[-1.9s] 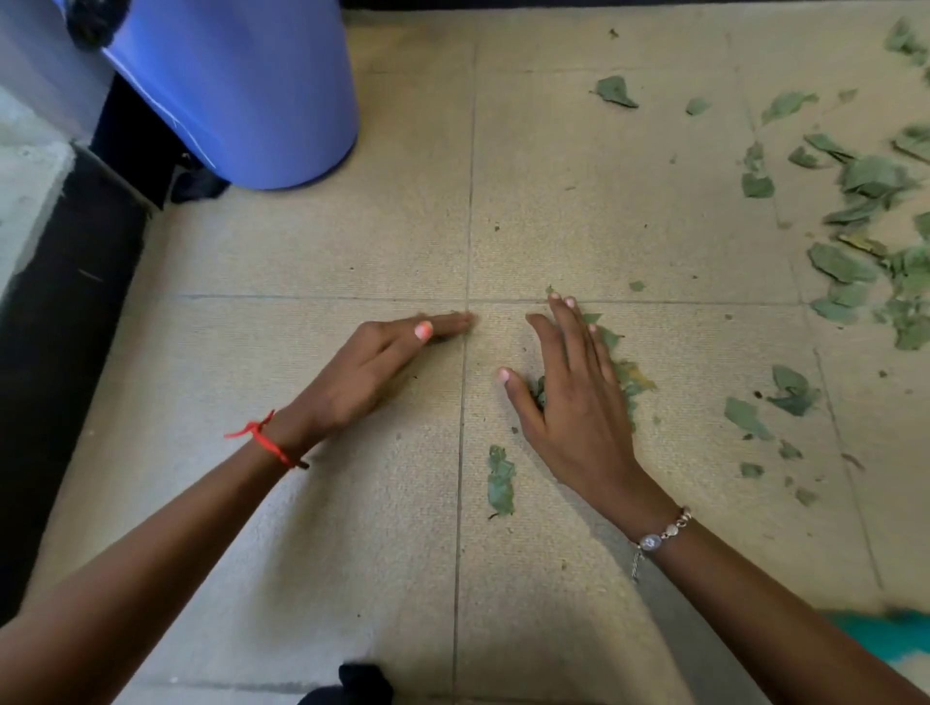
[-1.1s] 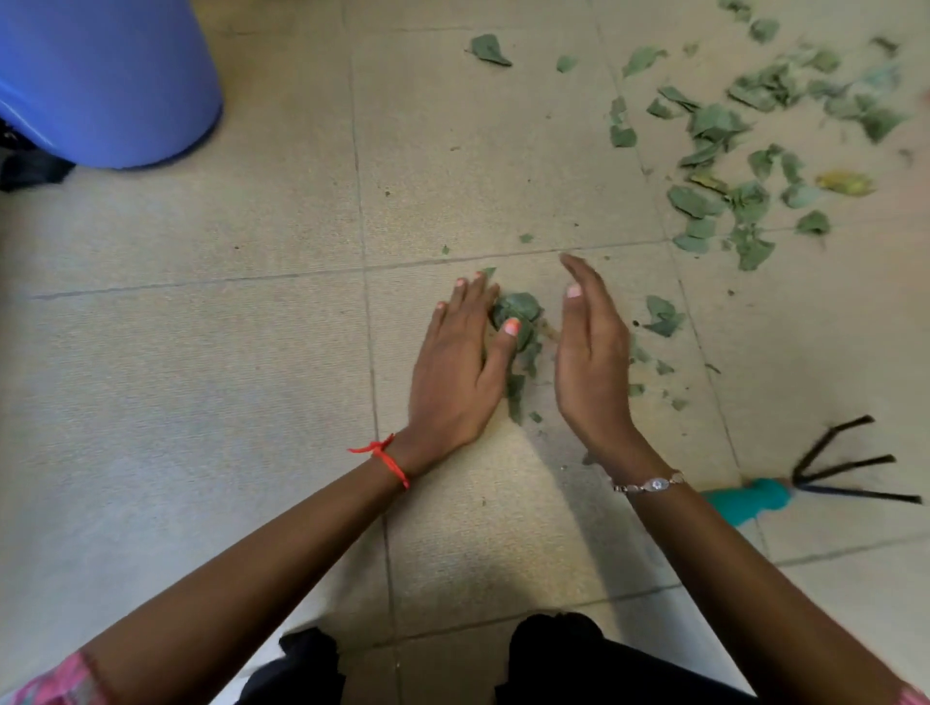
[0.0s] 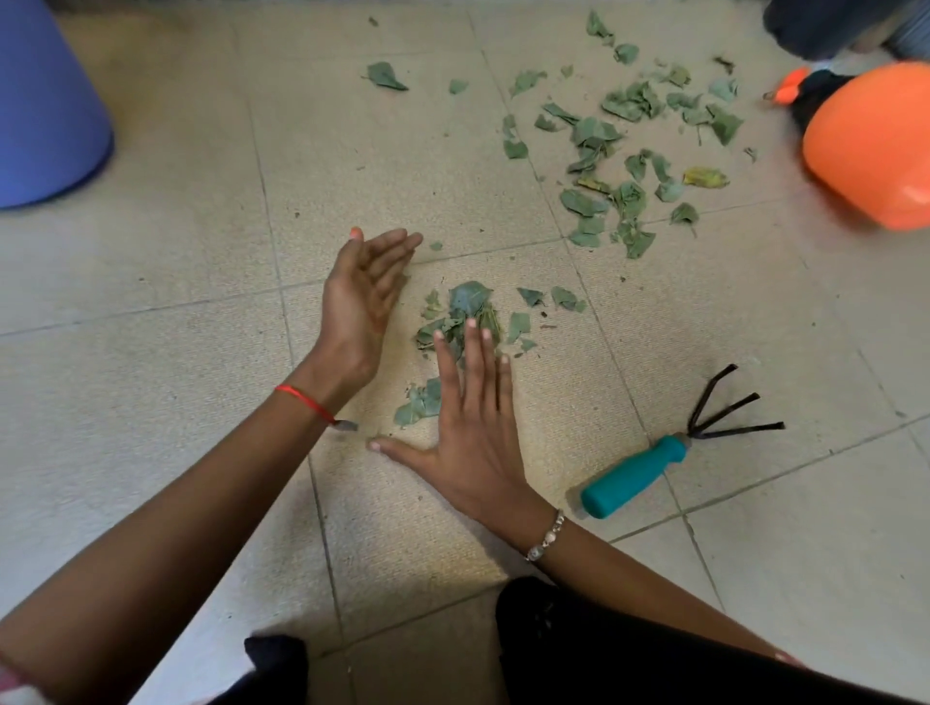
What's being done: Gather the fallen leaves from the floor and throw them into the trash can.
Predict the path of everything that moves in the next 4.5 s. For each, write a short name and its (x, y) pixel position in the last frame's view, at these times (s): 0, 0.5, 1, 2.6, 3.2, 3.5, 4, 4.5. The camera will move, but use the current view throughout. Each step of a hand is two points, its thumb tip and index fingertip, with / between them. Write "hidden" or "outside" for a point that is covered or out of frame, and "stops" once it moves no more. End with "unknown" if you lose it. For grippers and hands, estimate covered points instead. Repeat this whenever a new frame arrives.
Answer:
small bunch of green leaves: (459, 323) (479, 313) (448, 316) (365, 307) (324, 312) (320, 324) (331, 349) (333, 359)
left hand: (362, 232)/(413, 237) (408, 273)/(395, 243) (403, 260)/(403, 232) (338, 250)/(349, 261) (299, 247)/(307, 264) (296, 259)/(304, 275) (318, 288)/(322, 299) (329, 296)/(352, 302)
right hand: (372, 436)/(441, 329) (525, 274)/(583, 244) (426, 265)/(420, 237) (473, 230)/(437, 228) (362, 334)/(367, 276) (378, 398)/(363, 347) (454, 387)/(437, 368) (345, 339)/(323, 311)

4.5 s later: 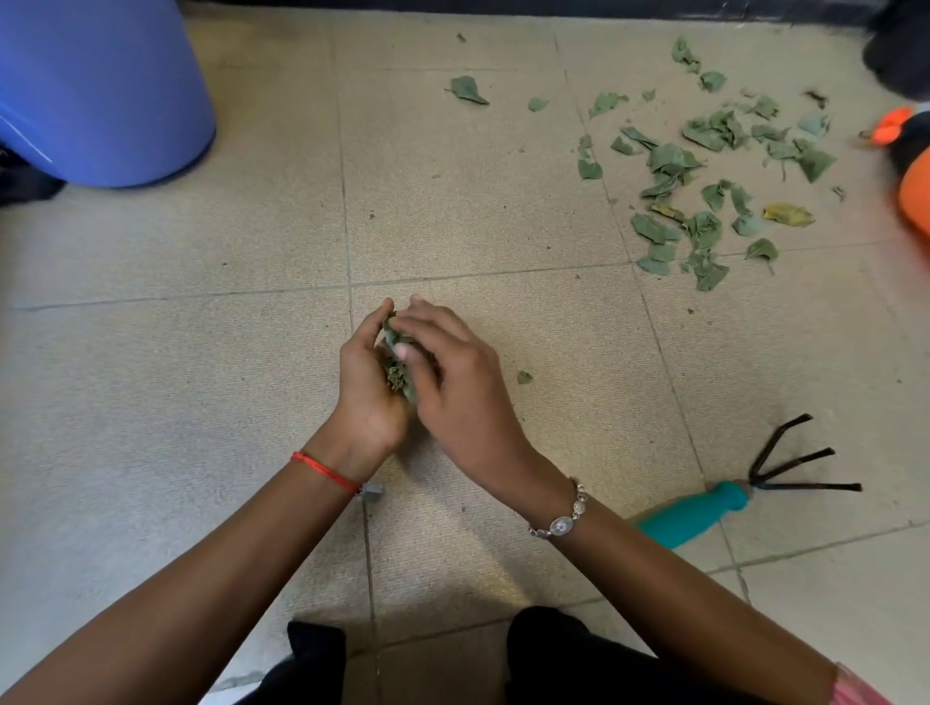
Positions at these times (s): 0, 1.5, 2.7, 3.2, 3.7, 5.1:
small bunch of green leaves: (398, 360) (341, 361) (356, 367) (360, 367) (355, 369) (352, 365)
pinch of tiny leaf scraps: hidden (449, 417) (522, 401) (507, 401) (515, 382) (488, 383)
left hand: (399, 298)/(425, 307) (359, 327)/(353, 324) (366, 331)/(366, 330) stops
right hand: (413, 343)/(394, 312) (470, 456)/(445, 431) (467, 415)/(471, 392) (474, 385)/(472, 401) (463, 395)/(464, 392) (445, 386)/(450, 362)

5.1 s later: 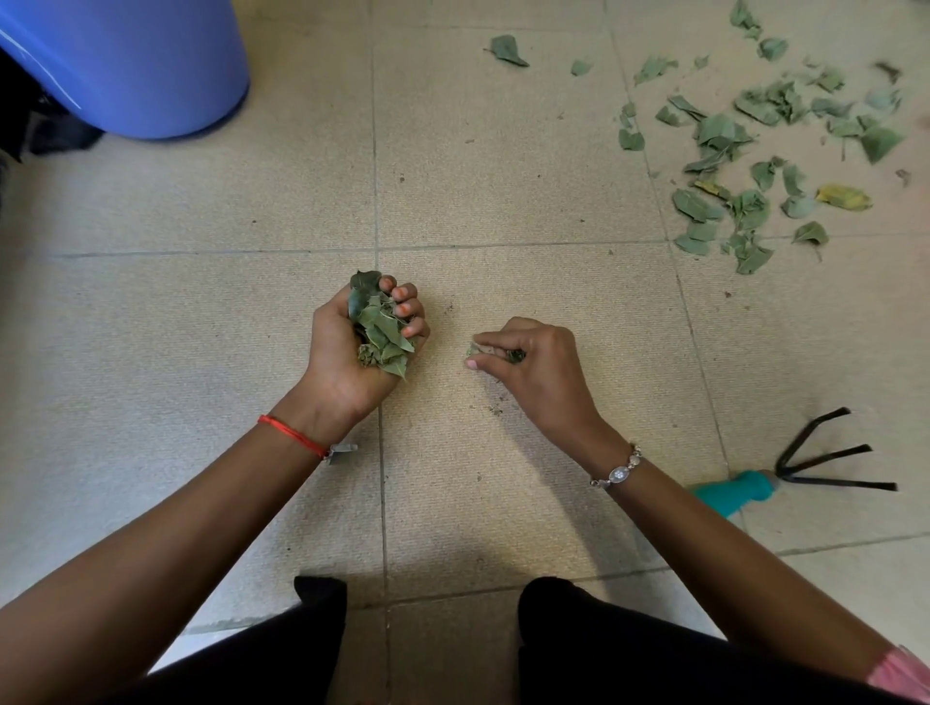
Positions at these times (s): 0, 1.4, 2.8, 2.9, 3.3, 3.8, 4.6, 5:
small bunch of green leaves: (378, 324) (355, 195) outside outside hidden hidden hidden hidden
large bunch of green and yellow leaves: (750, 156) (750, 156) (750, 156) (750, 156) (750, 156) (751, 154) (783, 162) (762, 167)
pinch of tiny leaf scraps: (511, 355) (506, 220) hidden hidden hidden hidden hidden hidden
left hand: (390, 291)/(390, 289) (365, 181)/(360, 169) outside outside outside (742, 159)/(749, 126) (838, 75)/(829, 51) (839, 39)/(826, 6)
right hand: (467, 355)/(473, 332) (483, 183)/(477, 190) unknown

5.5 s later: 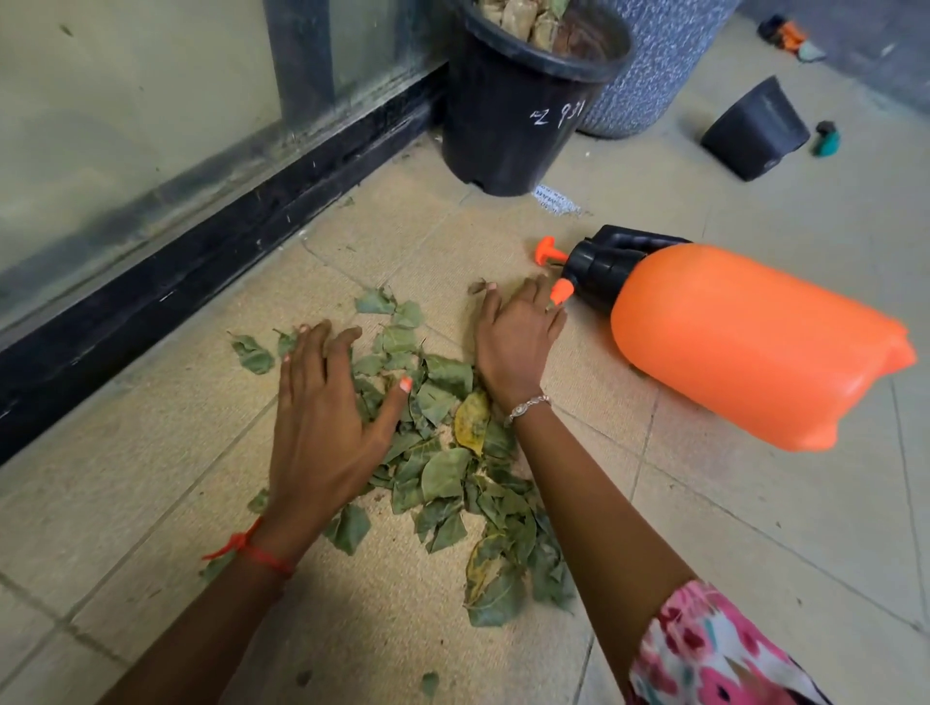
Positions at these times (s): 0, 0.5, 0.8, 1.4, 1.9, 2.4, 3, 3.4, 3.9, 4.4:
large bunch of green and yellow leaves: (450, 443) (446, 447) (445, 447) (432, 489) (402, 534) (372, 548) outside (378, 651) (352, 664) (369, 704)
orange pump sprayer: (741, 337) (737, 351) (725, 362) stops
left hand: (403, 377)/(355, 324) (410, 380)/(362, 331) (412, 381)/(363, 330) (345, 353)/(312, 322) (294, 441)/(341, 457) outside/(117, 578) outside (232, 696)/(192, 565) (286, 680)/(267, 553) (289, 696)/(288, 563)
right hand: (496, 286)/(526, 283) (497, 257)/(550, 248) (462, 268)/(469, 250) (423, 357)/(391, 351) (366, 444)/(347, 412) (256, 457)/(273, 397) (367, 639)/(365, 553) (527, 549)/(549, 481) (360, 532)/(375, 450) (608, 636)/(606, 551)

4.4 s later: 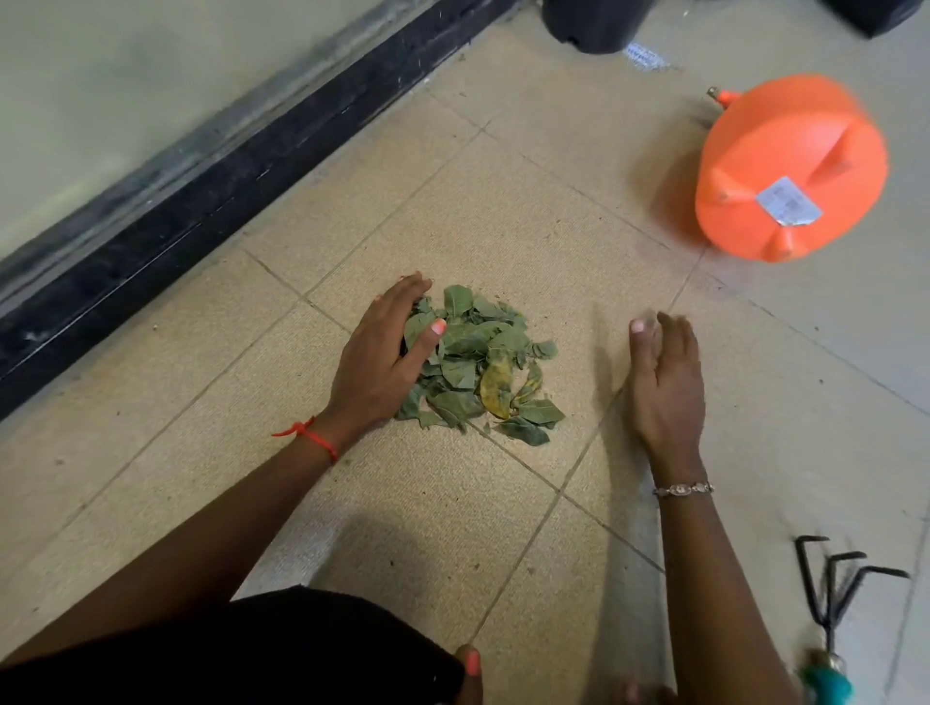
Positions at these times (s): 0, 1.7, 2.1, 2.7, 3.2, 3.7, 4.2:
large bunch of green and yellow leaves: (477, 363) (414, 334) (405, 341) (393, 352) (392, 335) (397, 331) (391, 357)
right hand: (643, 324)/(652, 311) (377, 265)/(400, 254) unknown

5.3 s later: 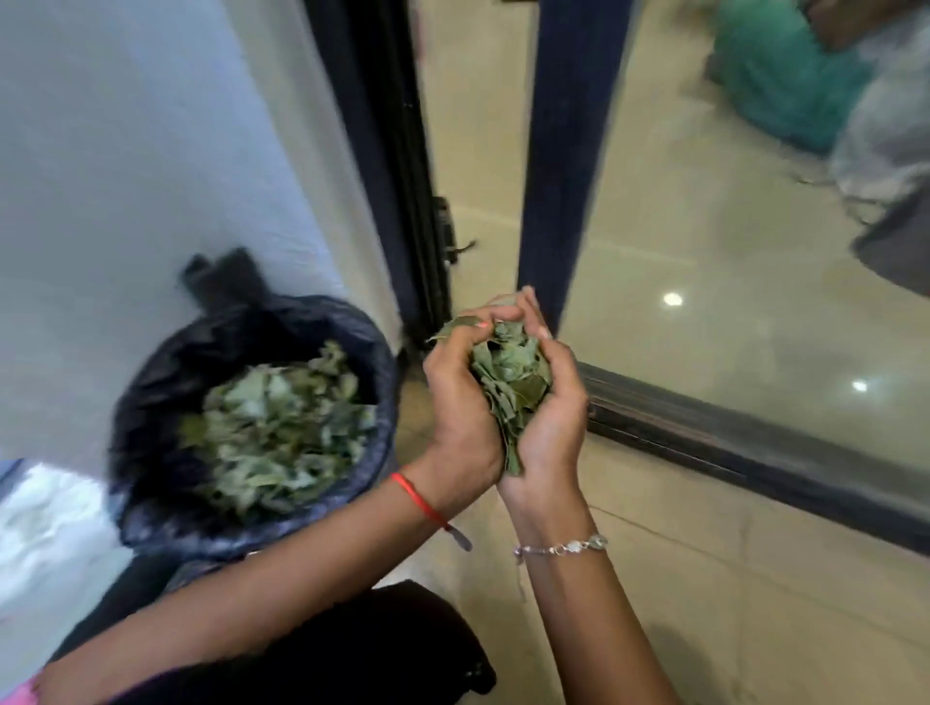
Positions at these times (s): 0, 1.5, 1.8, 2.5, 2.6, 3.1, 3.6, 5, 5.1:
pinch of tiny leaf scraps: hidden outside outside outside outside outside outside (626, 642) (624, 640)
left hand: (499, 329)/(524, 312) outside/(700, 682) outside/(682, 624) outside/(699, 619) outside/(703, 626) (704, 687)/(727, 684) (706, 704)/outside (666, 622)/(640, 645) (663, 619)/(637, 641)
right hand: (522, 329)/(510, 292) outside (691, 670)/outside (705, 683)/(749, 659) outside/(741, 674) outside outside outside/(727, 700) outside

